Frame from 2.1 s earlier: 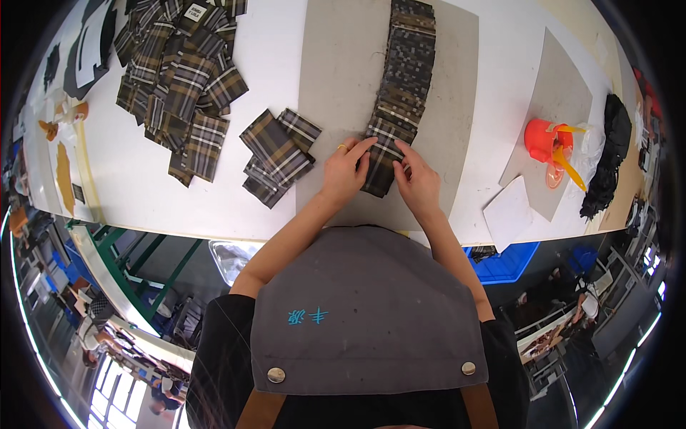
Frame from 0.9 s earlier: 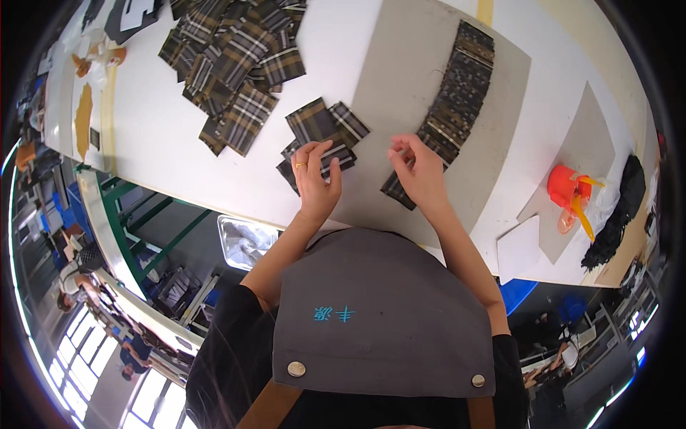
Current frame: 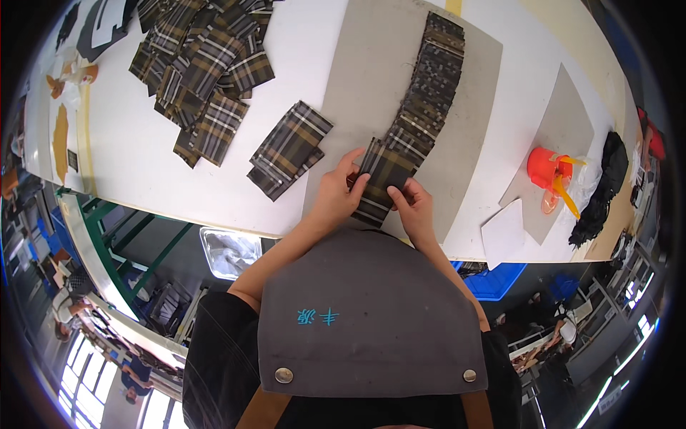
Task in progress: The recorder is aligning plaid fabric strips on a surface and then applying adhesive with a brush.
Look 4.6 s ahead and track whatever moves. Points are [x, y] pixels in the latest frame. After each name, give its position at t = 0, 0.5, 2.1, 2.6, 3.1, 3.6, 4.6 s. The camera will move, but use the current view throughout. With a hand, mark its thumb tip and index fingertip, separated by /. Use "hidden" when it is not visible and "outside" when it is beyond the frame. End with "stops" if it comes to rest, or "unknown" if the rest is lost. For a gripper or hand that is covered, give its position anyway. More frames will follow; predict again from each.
brown plaid fabric piece: [381, 182] [393, 179] [393, 176] [387, 174] [387, 174] [387, 174] hidden
brown plaid fabric piece: [290, 143] [290, 143] [290, 143] [267, 143] [256, 137] [360, 133] [397, 188]
left hand: [365, 176]/[361, 149] [380, 166]/[387, 153] [387, 165]/[387, 149] [290, 174]/[270, 160] [283, 171]/[261, 156] [285, 167]/[270, 157] [381, 162]/[385, 150]
right hand: [390, 186]/[393, 182] [402, 184]/[413, 157] [406, 180]/[417, 157] [314, 128]/[321, 122] [295, 128]/[304, 133] [417, 121]/[418, 126] [400, 181]/[407, 162]

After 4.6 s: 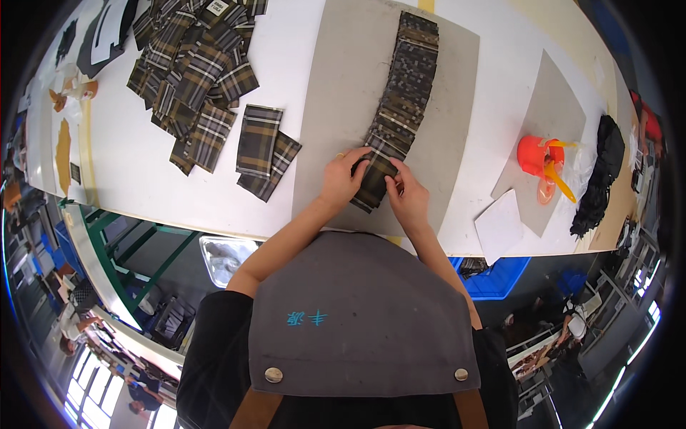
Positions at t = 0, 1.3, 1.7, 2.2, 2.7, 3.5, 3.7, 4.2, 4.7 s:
brown plaid fabric piece: [258, 140] [252, 141] [325, 175] [366, 198] [373, 189] [364, 188] [364, 188] [364, 188] hidden
brown plaid fabric piece: [273, 168] [273, 168] [273, 168] [273, 168] [273, 168] [273, 168] [269, 158] [317, 192] [370, 194]
left hand: [366, 161]/[369, 149] [274, 188]/[262, 178] [292, 171]/[299, 156] [351, 184]/[355, 169] [358, 169]/[361, 158] [334, 164]/[332, 149] [273, 162]/[247, 141] [310, 178]/[316, 178] [359, 174]/[362, 159]
right hand: [387, 178]/[392, 159] [258, 134]/[267, 132] [346, 181]/[358, 178] [371, 201]/[383, 172] [379, 187]/[385, 164] [384, 190]/[389, 170] [371, 194]/[373, 177] [339, 189]/[342, 176] [383, 184]/[394, 164]

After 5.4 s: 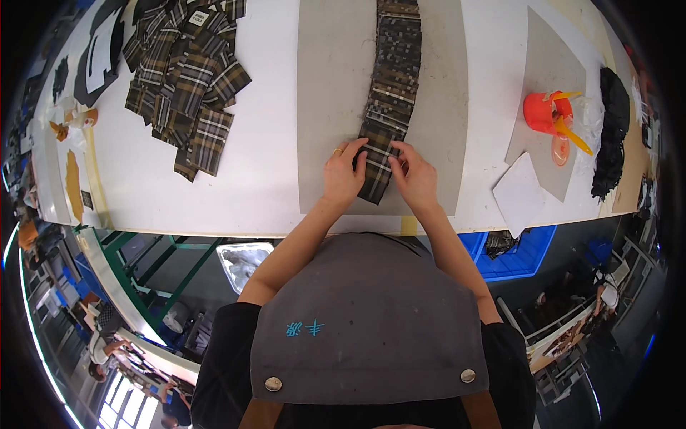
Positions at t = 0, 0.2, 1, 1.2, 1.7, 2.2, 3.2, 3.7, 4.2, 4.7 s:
wide yellow-handled brush: [568, 132] [568, 132] [568, 132] [568, 132] [560, 112] [578, 136] [582, 160] [582, 142] [591, 161] [582, 158]
left hand: [364, 152]/[365, 139] [364, 153]/[365, 139] [362, 148]/[361, 149] [409, 160]/[403, 162] [518, 137]/[513, 108] [527, 125]/[518, 89] [526, 126]/[518, 90] [536, 130]/[527, 95] [535, 130]/[519, 93] [535, 131]/[522, 93]
right hand: [390, 160]/[394, 145] [390, 159]/[393, 145] [432, 215]/[435, 204] [499, 196]/[508, 186] [545, 104]/[552, 101] [564, 122]/[566, 126] [568, 170]/[567, 160] [571, 140]/[571, 137] [587, 159]/[586, 154] [580, 158]/[580, 156]

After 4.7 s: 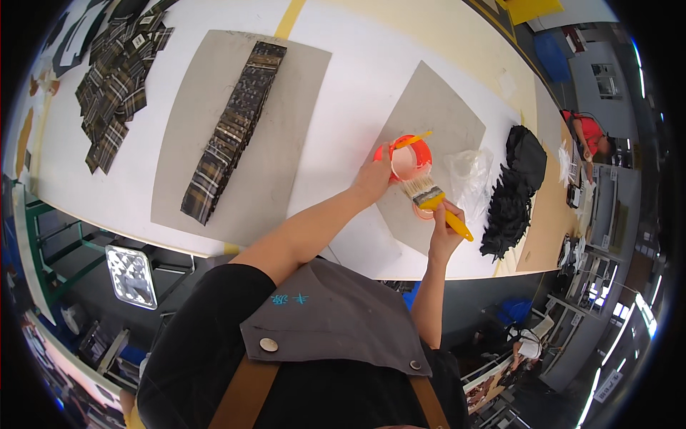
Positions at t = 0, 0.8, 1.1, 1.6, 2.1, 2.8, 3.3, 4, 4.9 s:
wide yellow-handled brush: [436, 203] [443, 188] [456, 193] [453, 201] [435, 207] [456, 203] [452, 188] [461, 196] [447, 149]
left hand: [396, 181]/[384, 142] [398, 180]/[386, 142] [396, 181]/[384, 142] [398, 183]/[385, 143] [398, 181]/[385, 142] [397, 182]/[383, 142] [395, 180]/[384, 140] [398, 179]/[386, 140] [318, 180]/[314, 164]
right hand: [441, 205]/[444, 204] [450, 180]/[451, 192] [460, 184]/[461, 195] [459, 193]/[459, 203] [437, 212]/[438, 206] [463, 198]/[461, 202] [460, 179]/[458, 192] [473, 196]/[469, 200] [466, 151]/[458, 145]

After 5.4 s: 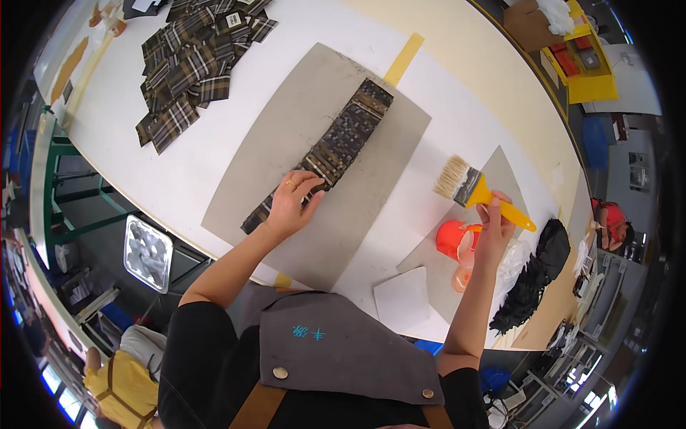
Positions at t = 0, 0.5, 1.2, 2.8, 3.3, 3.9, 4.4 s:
wide yellow-handled brush: [480, 193] [421, 124] [387, 80] [402, 87] [384, 109] [384, 81] [387, 94]
left hand: [322, 193]/[322, 182] [339, 176]/[344, 158] [348, 175]/[351, 153] stops
right hand: [497, 200]/[493, 192] [422, 128]/[425, 120] [391, 89]/[390, 85] [409, 93]/[400, 94] [397, 108]/[392, 105] [393, 81]/[388, 80] [394, 101]/[388, 101]

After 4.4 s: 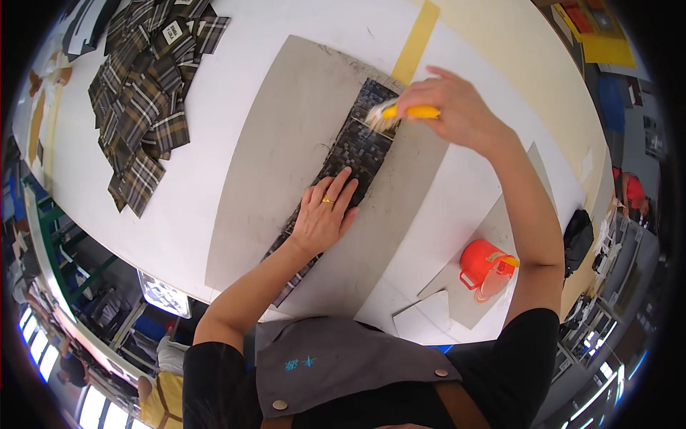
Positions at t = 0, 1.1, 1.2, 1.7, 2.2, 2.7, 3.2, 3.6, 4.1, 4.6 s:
wide yellow-handled brush: [399, 112] [418, 99] [408, 106] [384, 98] [388, 105] [381, 177] [411, 126] [425, 103] [417, 154] [342, 189]
left hand: [353, 211]/[356, 181] [352, 210]/[362, 185] [352, 209]/[361, 185] [353, 209]/[362, 184] [355, 210]/[356, 185] [352, 208]/[351, 189] [351, 207]/[351, 191] [351, 207]/[351, 189] [328, 236]/[336, 220] [331, 239]/[339, 224]
right hand: [410, 122]/[401, 122] [438, 98]/[423, 101] [433, 99]/[419, 100] [402, 86]/[395, 85] [399, 115]/[382, 118] [409, 162]/[393, 170] [433, 127]/[416, 134] [447, 106]/[432, 105] [428, 164]/[417, 162] [373, 168]/[353, 176]

